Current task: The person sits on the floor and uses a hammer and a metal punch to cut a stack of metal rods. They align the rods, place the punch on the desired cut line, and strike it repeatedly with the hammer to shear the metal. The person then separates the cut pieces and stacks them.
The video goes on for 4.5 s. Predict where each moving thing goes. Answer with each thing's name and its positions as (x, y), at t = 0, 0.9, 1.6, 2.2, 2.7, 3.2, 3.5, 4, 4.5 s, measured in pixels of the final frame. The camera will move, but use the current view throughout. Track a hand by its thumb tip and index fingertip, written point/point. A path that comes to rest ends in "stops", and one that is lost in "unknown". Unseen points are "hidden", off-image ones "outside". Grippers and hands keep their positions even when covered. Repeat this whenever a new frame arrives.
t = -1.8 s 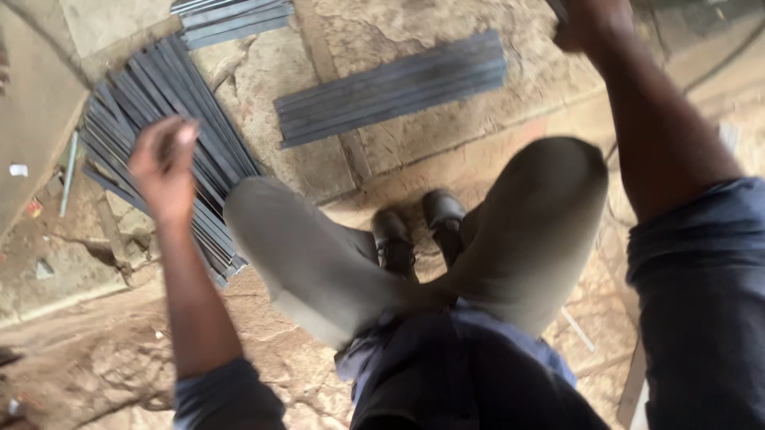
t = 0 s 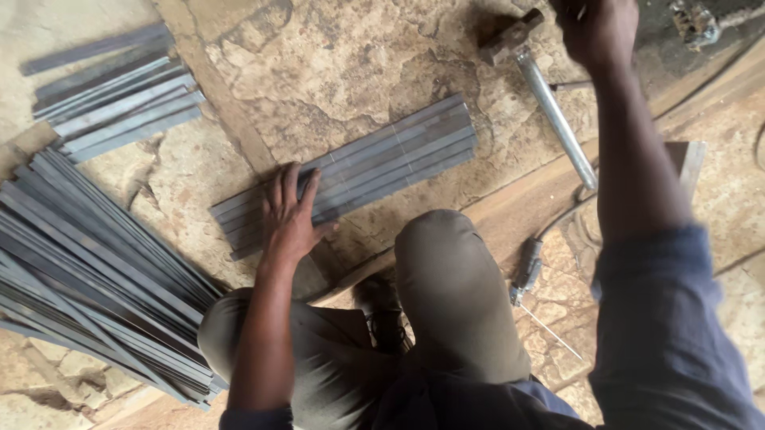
pointed metal punch: (576, 85) (576, 85) (576, 85) (576, 85) (576, 85) (576, 85) (576, 85) (596, 114) hidden
short flat steel bar: hidden (472, 108) (450, 114) (442, 113) (450, 113) (457, 102) (469, 107) stops
left hand: (337, 228)/(314, 169) (333, 227)/(294, 171) (318, 241)/(273, 186) (317, 244)/(271, 187) (321, 240)/(278, 184) (325, 234)/(279, 178) (324, 223)/(281, 176) (319, 253)/(281, 225) (347, 306)/(331, 280)
right hand: (564, 18)/(561, 26) (490, 157)/(485, 139) (462, 168)/(460, 151) (454, 165)/(453, 150) (456, 162)/(457, 148) (474, 149)/(469, 135) (537, 116)/(534, 121) (579, 127)/(584, 107) (586, 85)/(594, 83)

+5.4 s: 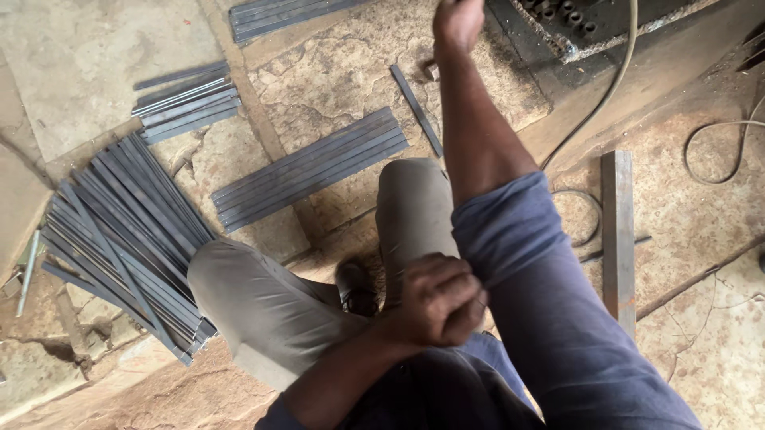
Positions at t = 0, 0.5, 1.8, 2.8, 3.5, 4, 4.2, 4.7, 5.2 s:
metal-handled sledge hammer: (430, 68) (430, 68) (430, 68) (473, 71) (406, 11) (350, 118) (366, 134) (365, 195) (331, 206)
pointed metal punch: hidden hidden (198, 173) (252, 147) (249, 141) (256, 154) (258, 151) (266, 152) (267, 153)
left hand: (480, 292)/(471, 298) (338, 154)/(337, 147) (213, 169)/(218, 165) (262, 143)/(244, 151) (262, 138)/(260, 140) (269, 150)/(259, 151) (273, 147)/(263, 149) (281, 150)/(271, 150) (282, 151)/(273, 151)
right hand: outside/(450, 4) (351, 66)/(337, 59) (265, 404)/(285, 390) (478, 83)/(485, 81) (391, 4)/(396, 26) (323, 131)/(334, 135) (333, 151)/(338, 139) (334, 210)/(340, 201) (303, 220)/(309, 208)

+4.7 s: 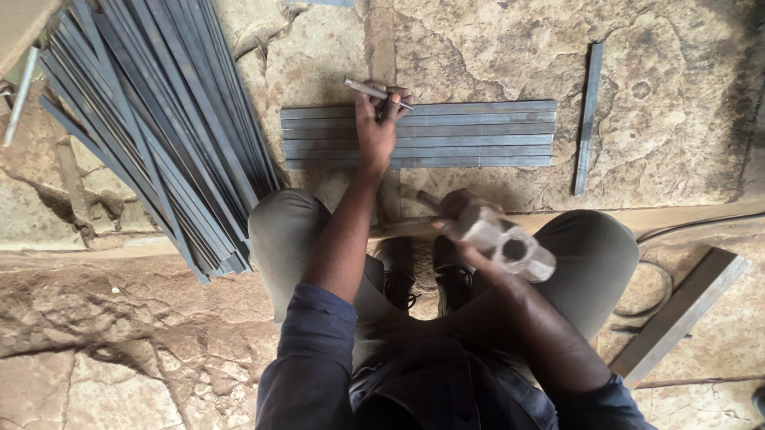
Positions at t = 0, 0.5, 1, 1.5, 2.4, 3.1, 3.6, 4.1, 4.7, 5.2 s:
metal-handled sledge hammer: (472, 225) (444, 246) (443, 246) (442, 248) (503, 191) (474, 142) (450, 262) (443, 256) (443, 257) (451, 259)
pointed metal punch: (379, 94) (380, 95) (380, 96) (384, 94) (417, 95) (420, 106) (370, 104) (376, 106) (378, 105) (398, 100)
left hand: (396, 96)/(383, 89) (396, 97)/(384, 90) (397, 98)/(385, 88) (400, 97)/(392, 88) (422, 101)/(420, 84) (424, 111)/(421, 100) (387, 105)/(375, 97) (393, 106)/(384, 101) (393, 106)/(386, 98) (413, 108)/(408, 102)
right hand: (430, 225)/(441, 217) (404, 248)/(420, 242) (404, 251)/(422, 242) (406, 249)/(421, 240) (498, 193)/(484, 191) (468, 155)/(486, 154) (432, 247)/(440, 248) (421, 246)/(430, 259) (422, 250)/(427, 255) (432, 244)/(435, 251)

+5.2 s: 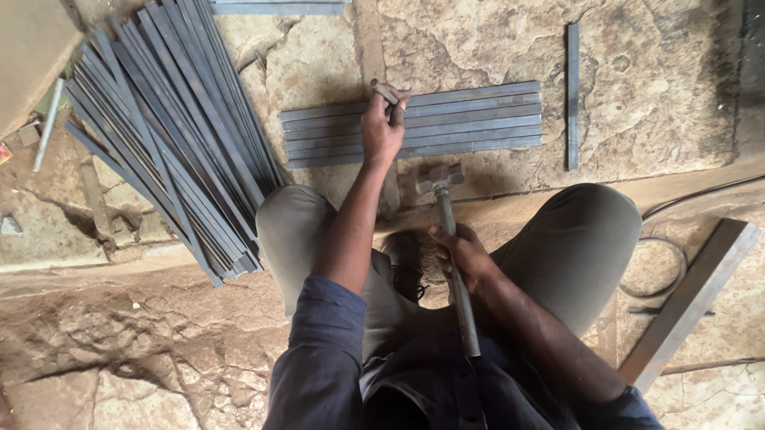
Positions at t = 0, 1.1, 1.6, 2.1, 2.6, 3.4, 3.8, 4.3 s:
metal-handled sledge hammer: (451, 236) (459, 189) (445, 238) (443, 237) (441, 238) (490, 193) (490, 150) (458, 235)
pointed metal punch: (388, 97) (387, 107) (367, 114) (373, 113) (373, 115) (401, 114) (419, 128) (368, 124)
left hand: (403, 103)/(398, 97) (396, 111)/(395, 105) (383, 111)/(373, 107) (389, 113)/(380, 108) (389, 114)/(381, 109) (412, 119)/(409, 114) (421, 129)/(421, 122) (383, 120)/(374, 118)
right hand: (433, 228)/(436, 236) (450, 205)/(449, 211) (426, 243)/(422, 234) (428, 237)/(432, 248) (426, 237)/(431, 248) (479, 215)/(489, 192) (472, 169)/(499, 132) (439, 234)/(445, 235)

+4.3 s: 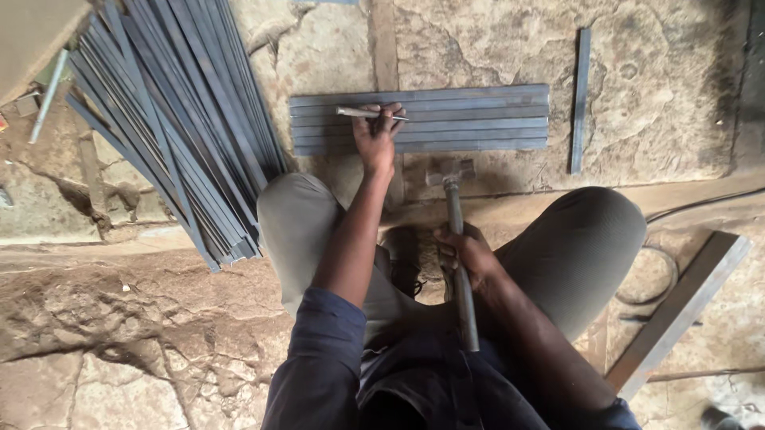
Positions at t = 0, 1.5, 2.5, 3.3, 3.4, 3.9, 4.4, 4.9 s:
metal-handled sledge hammer: (457, 233) (445, 230) (475, 192) (439, 222) (438, 220) (434, 221) (434, 224) (474, 212)
pointed metal punch: (372, 115) (382, 115) (413, 128) (369, 131) (370, 130) (377, 128) (377, 129) (408, 129)
left hand: (388, 111)/(379, 109) (399, 116)/(390, 109) (416, 126)/(414, 122) (383, 129)/(375, 127) (385, 126)/(377, 125) (394, 127)/(384, 125) (394, 128)/(385, 127) (418, 134)/(415, 126)
right hand: (438, 231)/(443, 232) (425, 232)/(432, 233) (464, 203)/(457, 210) (421, 220)/(427, 225) (421, 220)/(427, 225) (417, 222)/(424, 233) (415, 222)/(423, 232) (472, 218)/(458, 216)

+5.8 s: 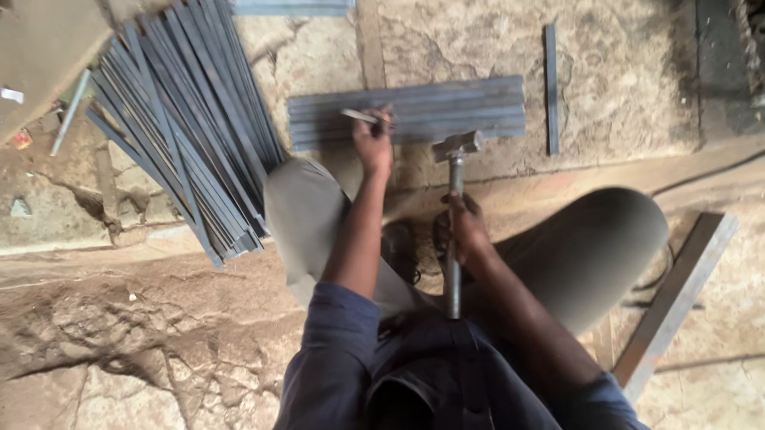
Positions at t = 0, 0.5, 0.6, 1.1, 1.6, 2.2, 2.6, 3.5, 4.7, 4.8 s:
metal-handled sledge hammer: (455, 201) (430, 182) (427, 187) (428, 185) (428, 186) (429, 190) (457, 166) (485, 198) (646, 108) (646, 103)
pointed metal punch: (365, 118) (366, 119) (366, 118) (368, 114) (368, 118) (372, 119) (389, 114) (342, 116) (431, 171) (434, 169)
left hand: (384, 114)/(379, 114) (379, 112)/(372, 111) (381, 112)/(374, 111) (384, 110)/(376, 110) (383, 112)/(375, 112) (386, 115)/(378, 113) (399, 116)/(396, 108) (354, 110)/(349, 101) (430, 175)/(435, 162) (432, 176)/(435, 162)
right hand: (453, 189)/(443, 196) (437, 172)/(421, 182) (438, 175)/(420, 186) (438, 174)/(417, 186) (437, 175)/(415, 188) (437, 178)/(415, 191) (457, 178)/(453, 176) (472, 185)/(479, 196) (634, 142)/(642, 102) (629, 130)/(652, 90)

